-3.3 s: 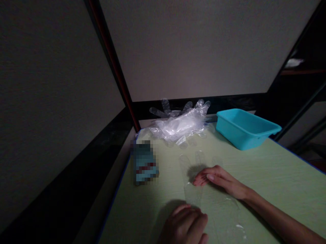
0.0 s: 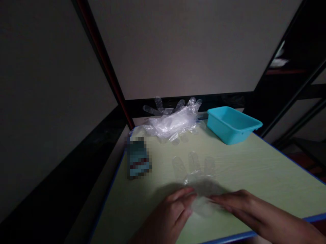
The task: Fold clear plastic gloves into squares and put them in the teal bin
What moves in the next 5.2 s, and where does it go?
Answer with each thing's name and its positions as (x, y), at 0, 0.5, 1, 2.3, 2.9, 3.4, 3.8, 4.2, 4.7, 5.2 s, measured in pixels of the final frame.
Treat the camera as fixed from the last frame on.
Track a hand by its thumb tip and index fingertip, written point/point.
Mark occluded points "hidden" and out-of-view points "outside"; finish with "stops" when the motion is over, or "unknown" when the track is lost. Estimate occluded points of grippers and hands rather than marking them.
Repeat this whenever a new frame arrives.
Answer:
clear plastic glove: (201, 188) (198, 176) (196, 171) stops
left hand: (187, 211)/(200, 199) (189, 171)/(187, 176) (183, 165)/(181, 168) (178, 185)/(173, 165) (176, 186)/(174, 166) (177, 188)/(185, 177) (181, 190)/(191, 180) (185, 195)/(189, 179) (190, 200)/(189, 181) (189, 197)/(189, 180)
right hand: (229, 213)/(208, 200) (201, 165)/(193, 161) (199, 155)/(196, 151) (218, 179)/(213, 162) (220, 182)/(214, 168) (223, 183)/(213, 173) (222, 188)/(214, 180) (226, 196)/(216, 194) (223, 191)/(215, 184) (220, 186)/(212, 177)

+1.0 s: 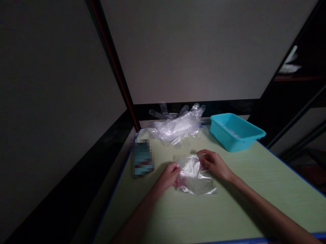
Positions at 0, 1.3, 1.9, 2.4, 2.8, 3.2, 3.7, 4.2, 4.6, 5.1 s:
clear plastic glove: (195, 176) (194, 176) (195, 177) (197, 178) (196, 178) (196, 178) (195, 178) (196, 177) (196, 175) (200, 187)
left hand: (184, 168)/(181, 171) (178, 187)/(174, 168) (176, 187)/(175, 169) (176, 189)/(184, 180) (180, 192)/(190, 184) (183, 197)/(188, 183) (188, 203)/(188, 184) (187, 199)/(188, 184) (179, 192)/(188, 185) (180, 185)/(184, 187)
right hand: (200, 160)/(197, 156) (216, 185)/(213, 168) (218, 188)/(213, 174) (221, 189)/(212, 179) (219, 194)/(212, 186) (222, 202)/(213, 199) (220, 197)/(213, 190) (217, 192)/(210, 183) (218, 187)/(210, 181) (220, 184)/(218, 188)

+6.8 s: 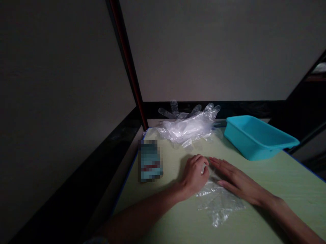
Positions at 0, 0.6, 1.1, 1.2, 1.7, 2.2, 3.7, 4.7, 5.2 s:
clear plastic glove: (216, 192) (215, 182) (215, 181) (215, 179) (215, 180) (216, 179) (214, 178) (213, 179) (212, 179)
left hand: (204, 168)/(209, 167) (201, 166)/(206, 165) (218, 175)/(215, 161) (222, 180)/(215, 160) (225, 189)/(214, 162) (223, 189)/(213, 162) (211, 178)/(204, 157) (193, 150)/(194, 150) (197, 157)/(198, 157)

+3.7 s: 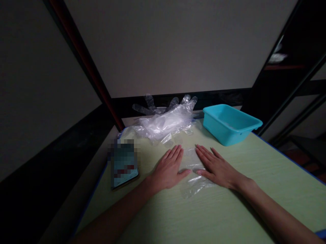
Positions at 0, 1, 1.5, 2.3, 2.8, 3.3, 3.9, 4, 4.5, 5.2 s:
clear plastic glove: (194, 170) (192, 172) (191, 172) (189, 171) (188, 165) (187, 155) (185, 154) (186, 155) (187, 155) (189, 156)
left hand: (190, 171)/(184, 150) (171, 146)/(172, 145) (175, 152)/(177, 152) (176, 153)/(177, 154) (174, 152)/(176, 153) (171, 150)/(173, 153) (172, 150)/(171, 147) (172, 151)/(172, 148) (172, 151)/(172, 149) (184, 167)/(188, 154)
right hand: (197, 173)/(195, 150) (211, 177)/(204, 171) (216, 189)/(216, 190) (213, 180)/(206, 176) (209, 168)/(202, 168) (200, 151)/(201, 155) (203, 151)/(200, 149) (203, 152)/(201, 150) (205, 151)/(202, 150) (207, 150)/(199, 141)

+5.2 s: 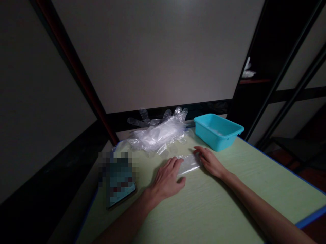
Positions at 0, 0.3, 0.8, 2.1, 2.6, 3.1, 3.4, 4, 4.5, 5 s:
left hand: (182, 176)/(184, 163) (173, 169)/(178, 159) (188, 179)/(192, 164) (201, 198)/(200, 170) (202, 197)/(200, 171) (203, 197)/(200, 172) (203, 197)/(201, 173) (202, 198)/(201, 173) (194, 186)/(192, 165) (179, 171)/(177, 156)
right hand: (202, 157)/(194, 149) (205, 159)/(197, 152) (210, 164)/(205, 166) (209, 170)/(198, 168) (209, 181)/(196, 180) (207, 183)/(196, 187) (212, 171)/(199, 168) stops

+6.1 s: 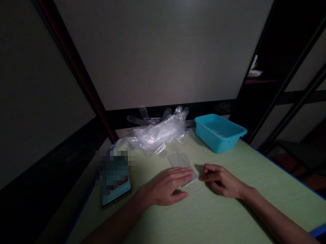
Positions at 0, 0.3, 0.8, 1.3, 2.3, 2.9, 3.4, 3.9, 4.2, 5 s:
left hand: (188, 197)/(197, 179) (190, 202)/(197, 178) (191, 203)/(198, 176) (192, 207)/(197, 176) (191, 207)/(196, 180) (191, 207)/(197, 178) (191, 207)/(198, 177) (190, 203)/(196, 173) (190, 206)/(198, 179) (184, 191)/(190, 175)
right hand: (209, 182)/(199, 184) (209, 182)/(199, 184) (210, 183)/(199, 184) (209, 182)/(196, 180) (197, 204)/(184, 188) (199, 201)/(189, 188) (204, 182)/(195, 175) (204, 181)/(198, 181) (205, 181)/(199, 181) (199, 178)/(202, 180)

